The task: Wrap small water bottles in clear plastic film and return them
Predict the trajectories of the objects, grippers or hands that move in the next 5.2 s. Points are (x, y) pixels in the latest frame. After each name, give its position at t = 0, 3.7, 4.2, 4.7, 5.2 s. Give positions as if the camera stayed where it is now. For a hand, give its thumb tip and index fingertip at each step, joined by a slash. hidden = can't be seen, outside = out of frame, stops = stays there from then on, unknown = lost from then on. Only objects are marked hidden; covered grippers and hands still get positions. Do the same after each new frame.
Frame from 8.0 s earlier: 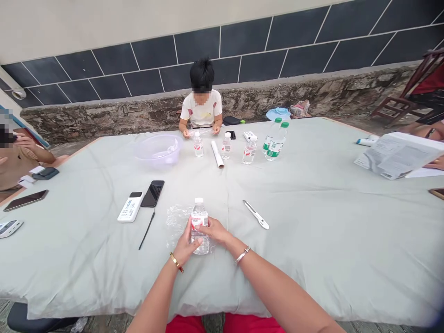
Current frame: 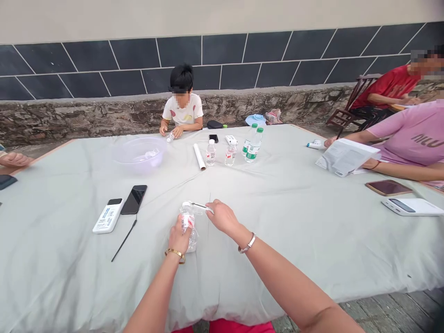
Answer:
small water bottle with red label: (188, 227) (170, 226) (169, 229) (180, 224) (195, 210)
piece of clear plastic film: (190, 233) (177, 228) (175, 233) (168, 236) (163, 222)
white utility knife: (203, 207) (230, 212) stops
left hand: (188, 225)/(179, 215) (175, 229)/(167, 223) (161, 227)/(168, 234) (159, 225)/(161, 228) (152, 218)/(143, 214)
right hand: (209, 212)/(205, 213) (173, 229)/(170, 220) (170, 230)/(175, 232) (183, 231)/(180, 221) (194, 214)/(193, 208)

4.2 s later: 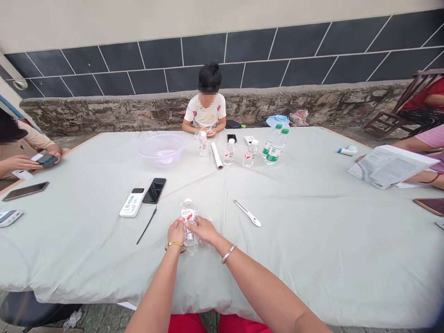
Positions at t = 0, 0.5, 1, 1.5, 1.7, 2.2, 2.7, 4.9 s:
small water bottle with red label: (189, 222) (201, 218) (215, 207) (220, 190) stops
piece of clear plastic film: (191, 228) (187, 228) (181, 215) (181, 223) (181, 222) (175, 218) (186, 239) (193, 226)
left hand: (179, 220)/(185, 227) (178, 218)/(179, 221) (172, 210)/(164, 206) (173, 226)/(172, 223) (171, 227)/(171, 226) (179, 235)/(174, 239) (182, 254)/(189, 252) (191, 224)/(187, 221)
right hand: (187, 224)/(192, 226) (202, 225)/(198, 216) (213, 211)/(211, 206) (214, 200)/(222, 187) (213, 201)/(222, 187) (218, 198)/(225, 188) (178, 226)/(184, 224) (194, 232)/(188, 218)

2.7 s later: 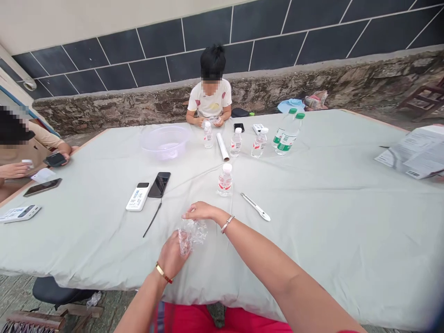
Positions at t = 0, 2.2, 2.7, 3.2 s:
piece of clear plastic film: (191, 234) (196, 222) (195, 212) (200, 218)
left hand: (187, 249)/(194, 247) (195, 220)/(191, 217) (196, 204)/(193, 203) (203, 211)/(200, 211)
right hand: (182, 221)/(189, 219) (197, 228)/(191, 213) (210, 220)/(207, 209) unknown

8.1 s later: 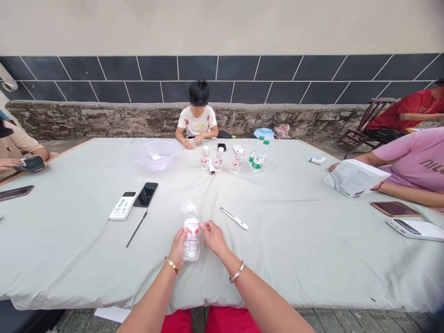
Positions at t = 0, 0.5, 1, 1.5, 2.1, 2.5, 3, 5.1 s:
small water bottle with red label: (191, 235) (192, 235) (195, 233) (198, 222) (195, 228) (202, 230) (198, 233) (196, 224)
piece of clear plastic film: (192, 228) (197, 230) (197, 228) (202, 218) (204, 230) (208, 232) (206, 231) (205, 223)
left hand: (189, 227)/(191, 232) (190, 226)/(194, 227) (196, 225)/(194, 225) (199, 218)/(190, 212) (200, 216)/(197, 222) (207, 232)/(202, 228) (201, 229)/(200, 229) (211, 237)/(214, 227)
right hand: (202, 223)/(204, 229) (212, 216)/(211, 228) (210, 223)/(208, 231) (208, 222)/(209, 233) (214, 238)/(218, 243) (211, 216)/(215, 211) (214, 210)/(213, 216) (203, 230)/(202, 218)

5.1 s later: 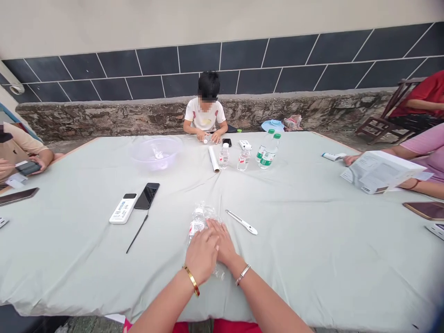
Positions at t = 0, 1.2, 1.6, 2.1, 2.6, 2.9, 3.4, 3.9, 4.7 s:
small water bottle with red label: (197, 228) hidden (176, 234) (189, 235) (191, 233) (193, 231) (208, 238) (223, 204) (218, 203)
piece of clear plastic film: (207, 227) (194, 236) (186, 216) (187, 216) (199, 235) (210, 243) (197, 228) (183, 233) (187, 242)
right hand: (206, 234)/(205, 220) (216, 232)/(212, 223) (199, 222)/(197, 222) (200, 222)/(204, 214) (225, 238)/(218, 241) (220, 240)/(211, 228) (210, 235)/(209, 223) (218, 209)/(226, 196) unknown

